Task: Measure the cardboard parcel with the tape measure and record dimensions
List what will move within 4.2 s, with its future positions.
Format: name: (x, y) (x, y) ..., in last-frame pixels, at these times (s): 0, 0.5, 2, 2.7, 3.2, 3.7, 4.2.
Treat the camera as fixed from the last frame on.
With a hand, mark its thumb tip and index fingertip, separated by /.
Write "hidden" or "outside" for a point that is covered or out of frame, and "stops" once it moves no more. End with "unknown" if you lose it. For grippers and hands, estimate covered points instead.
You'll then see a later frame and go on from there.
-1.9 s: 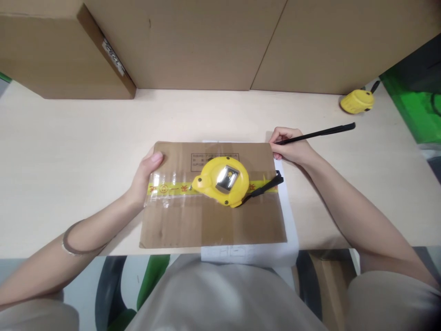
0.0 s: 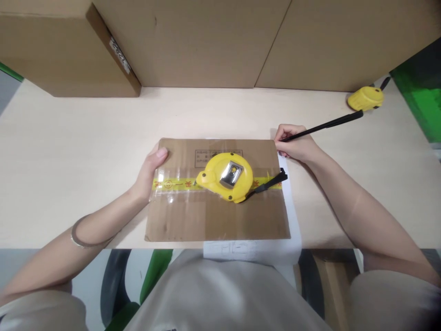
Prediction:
small cardboard parcel with yellow tape: (217, 188) (217, 187) (222, 198) (221, 191) (219, 193) (228, 190) (229, 190)
yellow tape measure: (227, 177) (227, 177) (206, 163) (228, 159) (290, 216) (273, 166) (262, 135)
black pen: (320, 127) (306, 113) (289, 151) stops
left hand: (171, 145)/(177, 150) (170, 147)/(179, 140) (171, 159)/(177, 152) (166, 153)/(179, 150) (196, 281)/(220, 256) (245, 327)/(259, 243) (244, 324)/(247, 238)
right hand: (261, 148)/(281, 146) (268, 139)/(289, 147) (201, 180)/(183, 147) (217, 176)/(205, 144) (278, 198)/(242, 182) unknown

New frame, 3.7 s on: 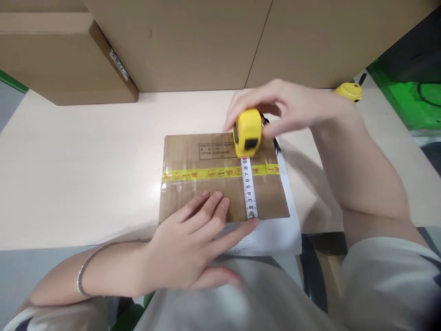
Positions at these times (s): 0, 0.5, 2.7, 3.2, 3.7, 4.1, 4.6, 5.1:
small cardboard parcel with yellow tape: (222, 176) (222, 176) (239, 168) (227, 168) (218, 168) (213, 169) (212, 170) (220, 183)
yellow tape measure: (260, 152) (250, 126) hidden (237, 111) (237, 178) (246, 193) stops
black pen: (274, 139) (274, 139) (274, 139) (274, 139) (274, 139) (268, 132) (297, 112) (315, 127)
left hand: (243, 295)/(253, 224) (242, 294)/(242, 220) (183, 220)/(164, 159) unknown

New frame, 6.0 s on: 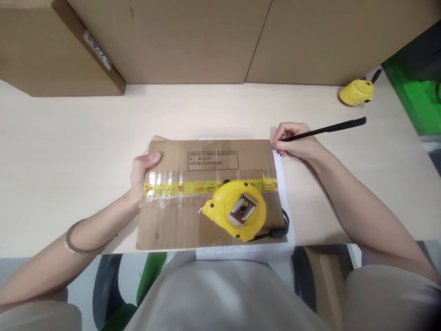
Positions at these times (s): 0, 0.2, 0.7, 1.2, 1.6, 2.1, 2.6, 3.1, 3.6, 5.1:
small cardboard parcel with yellow tape: (211, 192) (211, 192) (211, 192) (211, 192) (211, 191) (211, 192) (209, 197) (196, 205) (185, 226) (196, 228)
yellow tape measure: (237, 210) (237, 210) (237, 210) (237, 210) (237, 210) (237, 210) (237, 210) (240, 204) (141, 173) (195, 187)
black pen: (320, 131) (321, 129) (321, 130) (326, 131) (325, 130) (326, 129) (269, 137) (259, 130) stops
left hand: (156, 150)/(167, 149) (156, 151)/(167, 149) (155, 150)/(167, 149) (157, 150)/(167, 149) (155, 150)/(167, 149) (156, 150)/(167, 149) (161, 151)/(166, 135) (150, 150)/(175, 154) (125, 146)/(156, 153) (145, 178)/(160, 151)
right hand: (263, 146)/(277, 142) (263, 145)/(279, 142) (264, 145)/(280, 142) (266, 144)/(285, 141) (264, 146)/(283, 142) (264, 145)/(283, 142) (264, 151)/(286, 156) (224, 232)/(237, 186) (143, 196)/(119, 160) (198, 208)/(163, 196)

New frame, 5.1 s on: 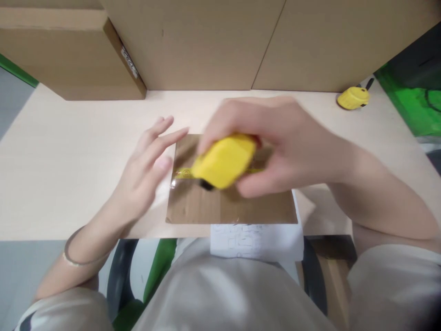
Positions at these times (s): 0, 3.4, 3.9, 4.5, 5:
small cardboard parcel with yellow tape: (231, 187) (265, 172) (266, 179) (230, 185) (227, 177)
yellow tape measure: (225, 161) hidden hidden (261, 173) (249, 174)
left hand: (176, 160)/(186, 140) (194, 220)/(192, 159) (196, 221)/(167, 135) (189, 139)/(201, 141) (183, 138)/(188, 144)

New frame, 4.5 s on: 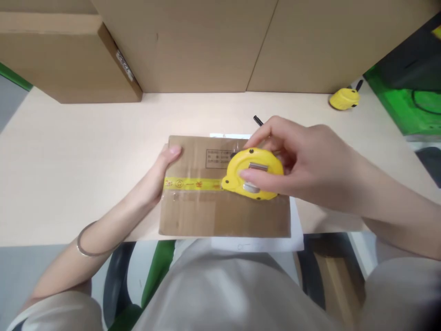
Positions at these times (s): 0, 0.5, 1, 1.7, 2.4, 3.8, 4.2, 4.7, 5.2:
small cardboard parcel with yellow tape: (225, 187) (222, 179) (222, 180) (219, 169) (215, 174) stops
yellow tape measure: (254, 174) (235, 166) stops
black pen: (259, 121) (259, 121) (338, 105) (320, 150) (329, 137) (304, 121) (307, 120) (304, 121) (307, 123)
white paper sheet with notes: (258, 242) (258, 242) (258, 242) (264, 212) (244, 231) stops
left hand: (184, 142)/(196, 143) (178, 140)/(184, 146) (175, 141)/(180, 149) (168, 136)/(171, 145) stops
right hand: (237, 174)/(251, 155) (275, 125)/(294, 133) (285, 119)/(297, 119) (266, 151)/(266, 159) (280, 130)/(274, 133) (259, 141)/(271, 140) stops

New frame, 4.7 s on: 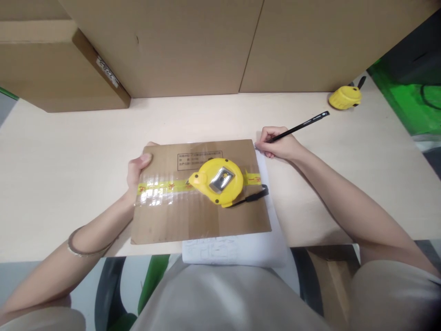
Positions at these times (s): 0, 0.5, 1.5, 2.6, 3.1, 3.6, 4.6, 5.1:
small cardboard parcel with yellow tape: (201, 190) (201, 190) (200, 190) (202, 188) (203, 195) (202, 201) (203, 190) (201, 192)
yellow tape measure: (218, 181) (218, 181) (218, 181) (218, 181) (199, 180) (138, 174) (297, 163) (262, 163)
black pen: (296, 128) (300, 129) (298, 127) (254, 144) stops
left hand: (149, 151)/(156, 158) (150, 151)/(156, 158) (148, 151)/(158, 159) (114, 156)/(151, 160) (114, 159)/(160, 164) (126, 158)/(152, 165) (152, 170)/(159, 165) (150, 172)/(159, 163)
right hand: (252, 147)/(265, 145) (254, 145)/(268, 144) (256, 145)/(268, 144) (252, 142)/(247, 141) (203, 203)/(206, 164) (141, 186)/(115, 163) (279, 179)/(287, 151) (245, 181)/(235, 146)

